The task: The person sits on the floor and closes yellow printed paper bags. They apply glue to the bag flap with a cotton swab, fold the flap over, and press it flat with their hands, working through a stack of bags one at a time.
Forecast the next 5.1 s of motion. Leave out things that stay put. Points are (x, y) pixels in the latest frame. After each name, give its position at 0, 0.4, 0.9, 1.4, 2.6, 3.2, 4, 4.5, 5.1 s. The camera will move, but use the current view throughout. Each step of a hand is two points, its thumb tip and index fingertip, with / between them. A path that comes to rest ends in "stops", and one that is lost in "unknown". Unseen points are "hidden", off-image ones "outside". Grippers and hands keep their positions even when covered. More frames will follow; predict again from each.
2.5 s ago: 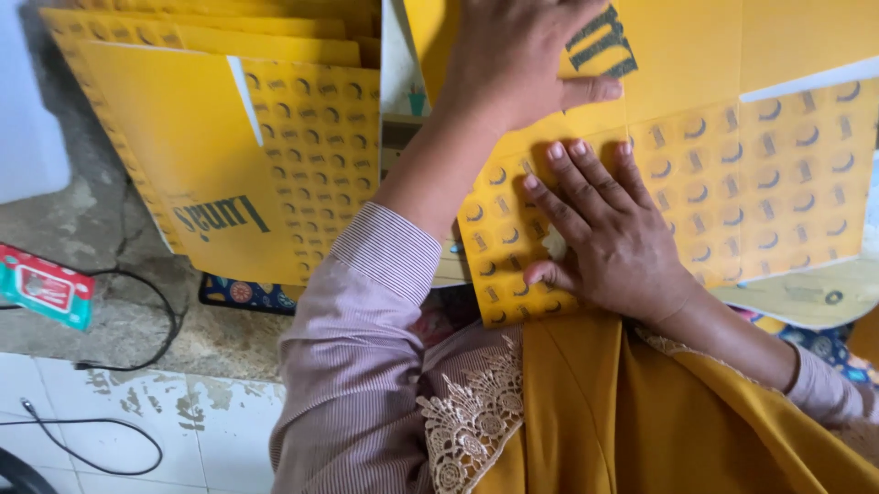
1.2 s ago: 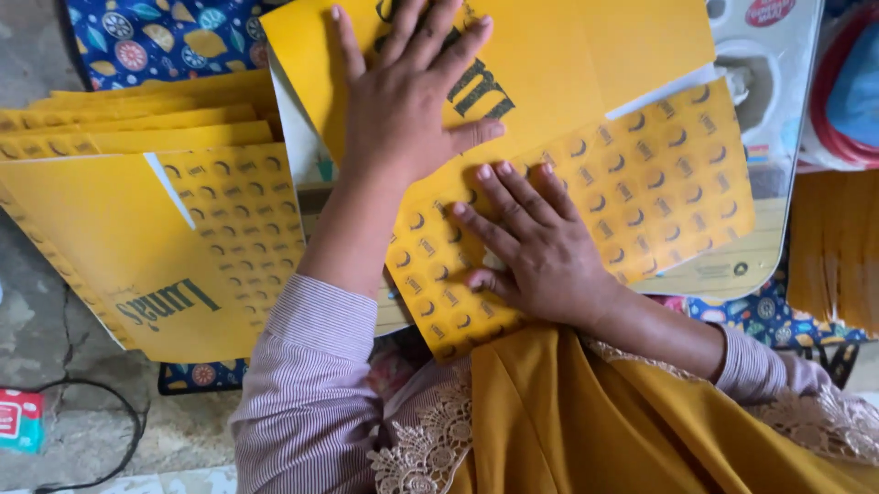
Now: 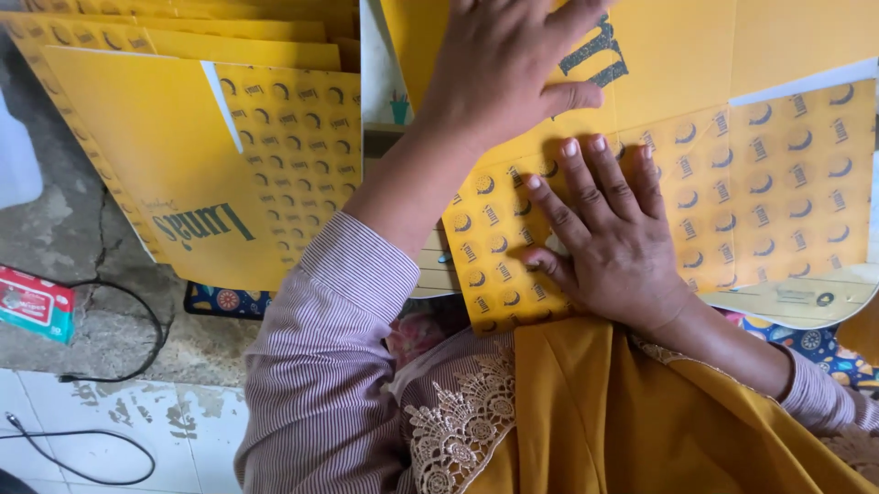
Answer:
white cotton wad: (555, 244) hidden hidden hidden (632, 147) (565, 183) (493, 222) (510, 221) (661, 173)
left hand: (602, 88)/outside (591, 80)/(592, 89) (594, 110)/(589, 81) (596, 121)/(591, 80) (623, 68)/(627, 34) (602, 25)/(586, 59) (487, 85)/(457, 8) (475, 90)/outside (463, 91)/(408, 13)
right hand: (517, 251)/(531, 170) (515, 248)/(528, 168) (516, 252)/(530, 170) (529, 240)/(539, 181) (673, 145)/(647, 118) (591, 188)/(560, 157) (497, 232)/(478, 204) (530, 227)/(504, 195) (672, 194)/(668, 147)

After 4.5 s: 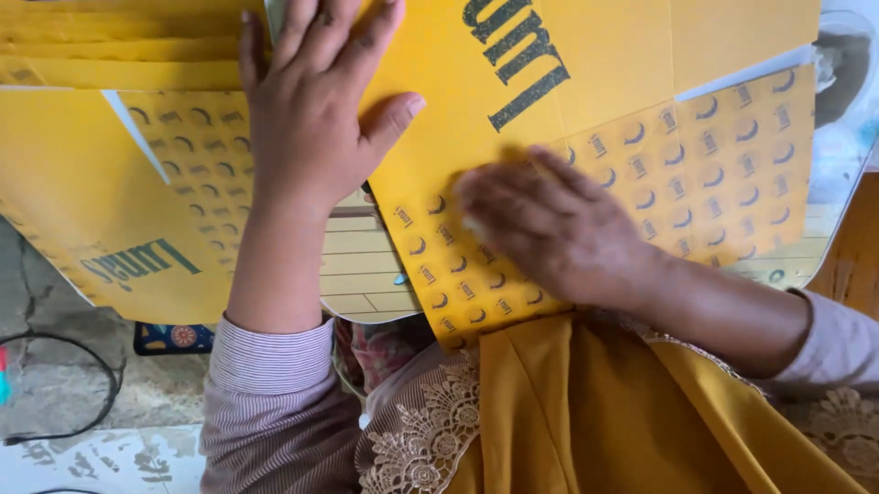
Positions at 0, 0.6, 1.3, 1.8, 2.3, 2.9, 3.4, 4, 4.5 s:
yellow printed paper bag: (577, 93) (577, 93) (577, 93) (563, 87) (605, 105) (600, 117) (593, 115) (584, 114) (588, 95)
white cotton wad: (471, 224) (620, 169) (669, 159) (637, 167) (643, 192) (641, 191) (640, 195) (648, 194) (634, 205)
left hand: (421, 93)/outside (409, 93)/(341, 15) (399, 82)/(368, 32) (337, 101)/(311, 61) (410, 186)/(329, 91) (413, 214)/(383, 128) (386, 201)/(378, 122) (380, 194)/(333, 124) (385, 166)/(300, 103)
right hand: (490, 232)/(460, 202) (627, 189)/(620, 142) (661, 184)/(670, 157) (628, 193)/(641, 159) (610, 219)/(644, 181) (610, 220)/(641, 179) (620, 223)/(636, 183) (628, 196)/(648, 212) (621, 210)/(632, 205)

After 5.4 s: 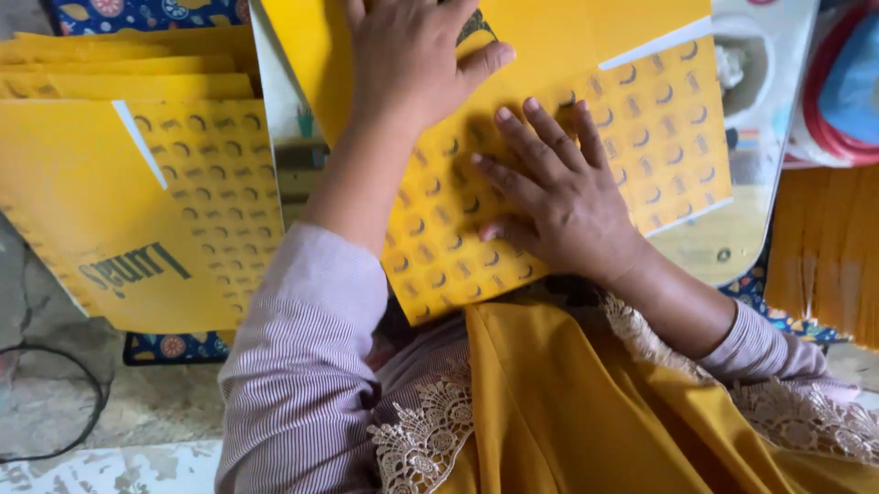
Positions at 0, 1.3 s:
right hand: (475, 230)/(472, 156) (466, 244)/(464, 172)

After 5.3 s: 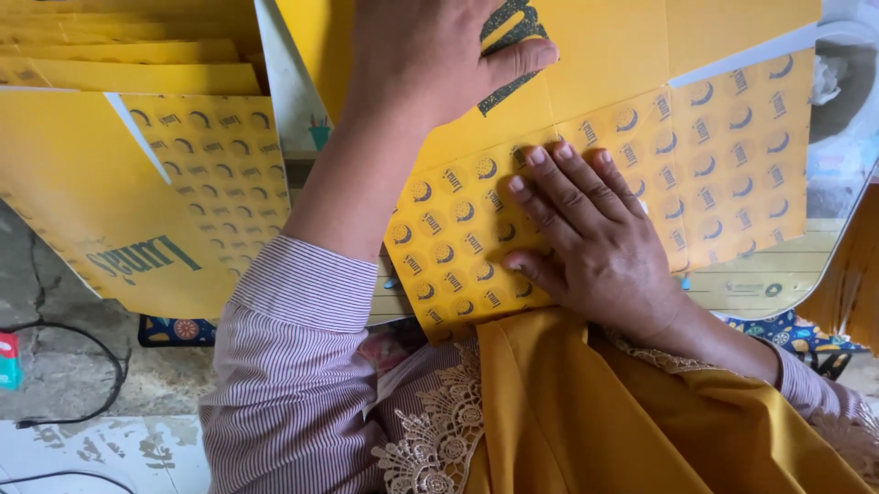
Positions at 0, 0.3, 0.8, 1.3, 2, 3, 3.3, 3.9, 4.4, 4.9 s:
right hand: (503, 256)/(517, 174) (502, 256)/(514, 173) (502, 252)/(512, 175) (502, 252)/(512, 173) (507, 250)/(514, 182) (590, 212)/(610, 157) (588, 214)/(606, 157) (584, 214)/(603, 160) (585, 216)/(603, 159) (697, 234)/(725, 212)

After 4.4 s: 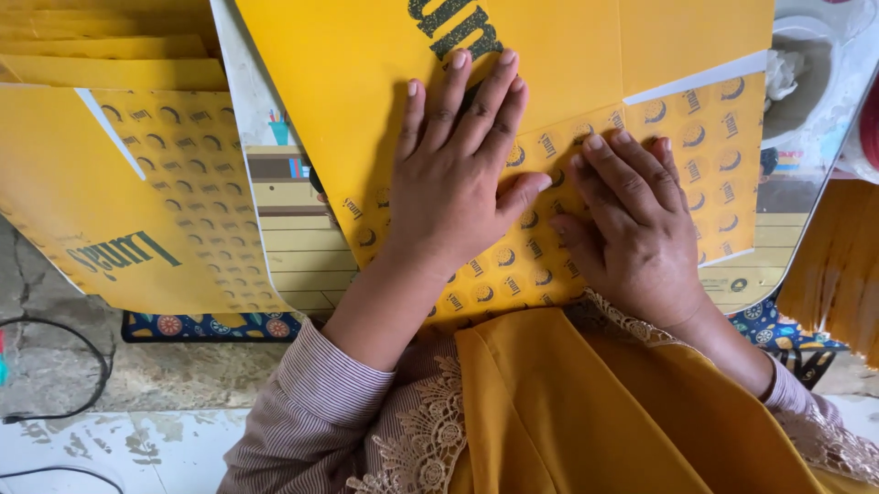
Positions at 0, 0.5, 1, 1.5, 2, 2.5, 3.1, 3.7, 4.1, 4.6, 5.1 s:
white cotton wad: hidden hidden (676, 224) (657, 188) (638, 150) (617, 110) (639, 101) (561, 134) (511, 155) (519, 163) (489, 170)
left hand: (546, 168)/(522, 80) (552, 167)/(520, 78) (548, 169)/(519, 79) (532, 170)/(507, 70) (546, 173)/(515, 70) (551, 174)/(496, 75) (553, 180)/(496, 78) (567, 173)/(514, 72) (468, 182)/(452, 126) (414, 249)/(353, 120) (405, 243)/(347, 116)
right hand: (559, 214)/(575, 158) (671, 232)/(697, 210) (668, 235)/(680, 200) (527, 155)/(524, 157) (542, 164)/(525, 150) (615, 108)/(618, 105) (632, 100)/(648, 97) (535, 150)/(533, 148) (517, 164)/(511, 162) (517, 165)/(523, 164) (493, 172)/(497, 175)

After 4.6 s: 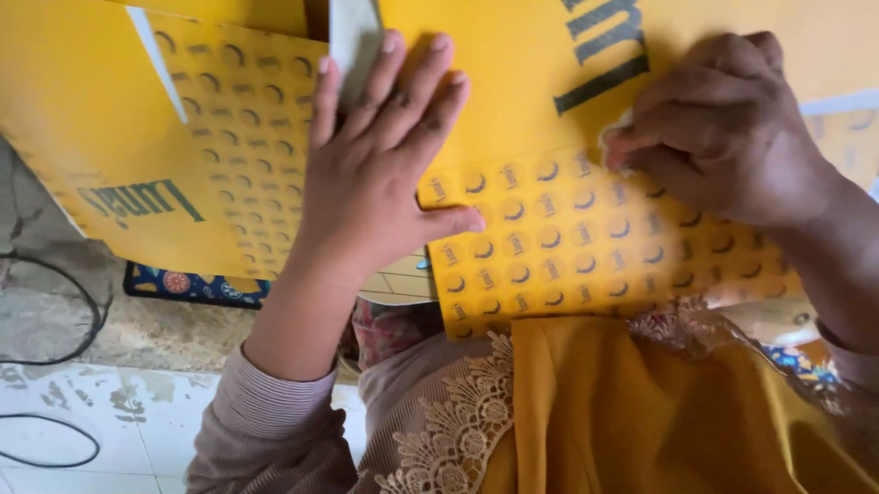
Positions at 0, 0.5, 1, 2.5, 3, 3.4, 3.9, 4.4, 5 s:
white cotton wad: (615, 143) (584, 146) (541, 155) (616, 157) (613, 152) (610, 148) (688, 152) (696, 145) (706, 136)
left hand: (492, 220)/(465, 72) (484, 212)/(462, 66) (491, 216)/(468, 67) (517, 223)/(451, 75) (478, 198)/(427, 69) (490, 224)/(430, 68) (493, 230)/(429, 78) (478, 210)/(429, 73) (535, 133)/(568, 91)
right hand: (612, 145)/(621, 144) (587, 150)/(593, 152) (541, 161)/(549, 159) (600, 167)/(616, 164) (435, 186)/(441, 188) (620, 162)/(613, 157) (682, 150)/(687, 153) (451, 195)/(452, 190) (702, 132)/(710, 136)

